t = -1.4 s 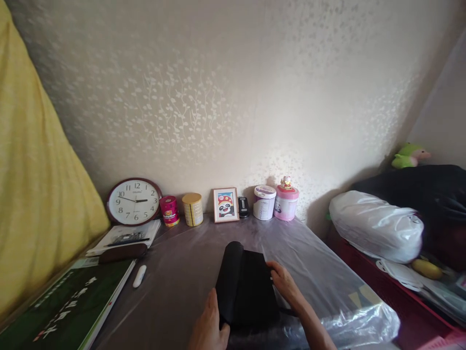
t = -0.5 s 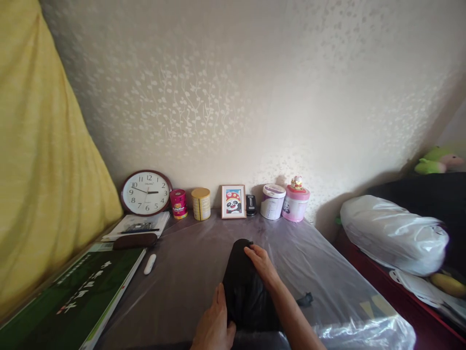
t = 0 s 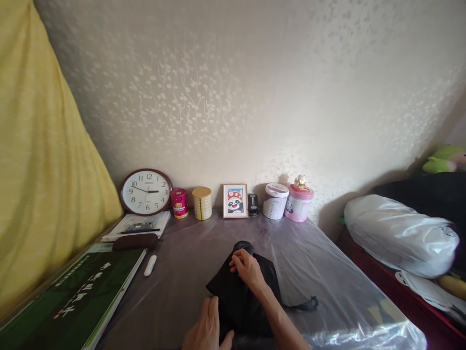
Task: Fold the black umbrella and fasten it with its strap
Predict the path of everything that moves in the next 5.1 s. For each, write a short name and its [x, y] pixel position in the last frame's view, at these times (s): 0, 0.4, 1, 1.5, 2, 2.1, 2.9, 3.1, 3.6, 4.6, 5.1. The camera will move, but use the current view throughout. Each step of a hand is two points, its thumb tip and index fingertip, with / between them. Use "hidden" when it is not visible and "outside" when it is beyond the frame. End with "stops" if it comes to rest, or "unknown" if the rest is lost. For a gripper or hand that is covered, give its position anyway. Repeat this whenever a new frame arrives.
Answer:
left hand: [223, 326]/[218, 296] [222, 341]/[236, 290] [219, 338]/[231, 287] [224, 343]/[230, 287] [225, 339]/[230, 286] [225, 339]/[230, 286] [224, 345]/[230, 295] [223, 341]/[229, 298] [225, 323]/[225, 302] [225, 332]/[229, 285] [223, 330]/[228, 283]
right hand: [234, 256]/[232, 258] [230, 269]/[225, 273] [244, 242]/[239, 240] [260, 248]/[256, 243] [273, 263]/[270, 266] [272, 263]/[270, 265] [243, 247]/[242, 247] [238, 250]/[238, 248] [229, 259]/[225, 265] [241, 243]/[238, 240] [273, 260]/[268, 264]

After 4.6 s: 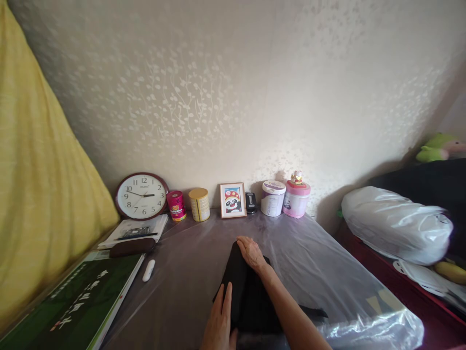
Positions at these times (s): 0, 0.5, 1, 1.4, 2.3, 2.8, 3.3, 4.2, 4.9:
left hand: [226, 332]/[229, 285] [224, 330]/[227, 283] [224, 335]/[228, 284] [225, 337]/[230, 286] [229, 322]/[231, 287] [222, 331]/[226, 286] stops
right hand: [240, 242]/[236, 240] [272, 257]/[268, 262] [263, 255]/[260, 261] [242, 247]/[241, 246] [225, 264]/[223, 269] [227, 268]/[221, 272] [244, 241]/[240, 239] [256, 259]/[253, 260] [235, 254]/[234, 249]

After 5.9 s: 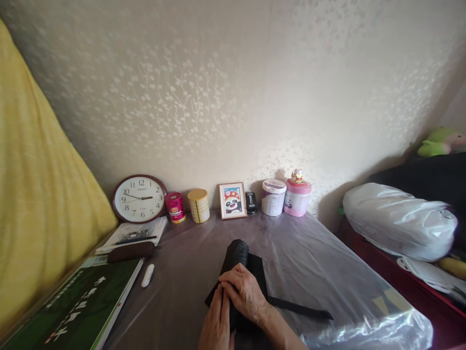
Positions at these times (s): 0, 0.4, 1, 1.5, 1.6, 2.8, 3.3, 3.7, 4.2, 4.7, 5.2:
left hand: [221, 329]/[227, 291] [221, 333]/[225, 289] [220, 334]/[223, 286] [222, 332]/[223, 287] [223, 332]/[223, 286] [220, 328]/[214, 284] [219, 329]/[218, 290] stops
right hand: [225, 280]/[218, 281] [228, 259]/[222, 263] [266, 249]/[261, 247] [256, 265]/[255, 263] [253, 263]/[252, 260] [224, 266]/[220, 263] [220, 279]/[214, 279] [223, 259]/[217, 262] [258, 247]/[253, 246] [244, 262]/[246, 254] [235, 263]/[236, 251]

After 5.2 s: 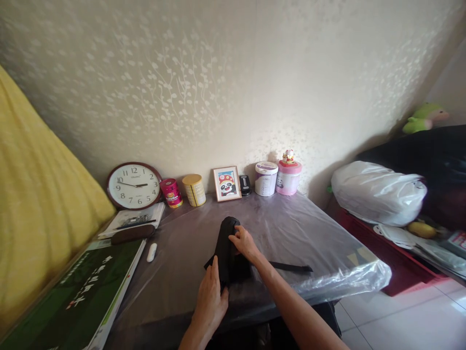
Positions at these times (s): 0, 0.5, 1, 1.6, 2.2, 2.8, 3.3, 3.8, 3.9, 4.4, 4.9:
right hand: [231, 237]/[232, 227] [224, 246]/[219, 243] [221, 249]/[214, 246] [218, 236]/[213, 240] [245, 222]/[242, 219] [241, 234]/[238, 228] [237, 236]/[232, 233] unknown

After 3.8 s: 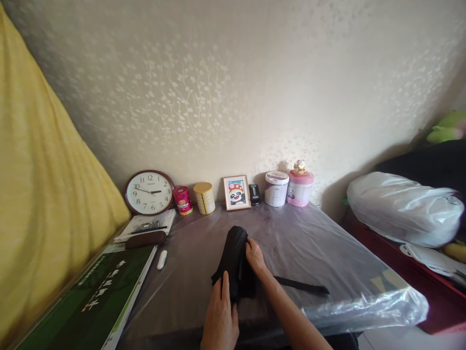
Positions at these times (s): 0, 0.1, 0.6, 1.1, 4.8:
black folding umbrella: [233, 264] [233, 265] [230, 263] [230, 262] [251, 267]
left hand: [227, 302]/[226, 272] [227, 304]/[226, 273] [223, 308]/[228, 275] [224, 308]/[229, 276] [265, 326]/[255, 301]

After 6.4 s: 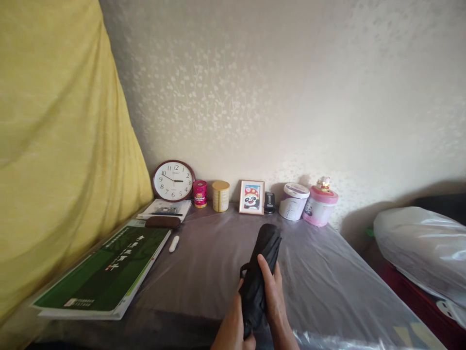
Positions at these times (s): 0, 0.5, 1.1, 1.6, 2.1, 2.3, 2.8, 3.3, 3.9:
black folding umbrella: [258, 275] [257, 278] [255, 274] [254, 274] [251, 277] stops
left hand: [249, 338]/[245, 281] [246, 338]/[243, 277] [230, 334]/[240, 281] [249, 311]/[238, 268] [235, 312]/[239, 274] [241, 305]/[238, 271] [240, 307]/[244, 272] [236, 311]/[248, 281] [232, 326]/[237, 283]
right hand: [261, 256]/[260, 255] [259, 260]/[259, 257] [255, 262]/[256, 259] [255, 263]/[255, 258] [254, 268]/[266, 258] [254, 270]/[250, 263] [254, 278]/[252, 279] [248, 267]/[248, 270] [252, 254]/[248, 255]

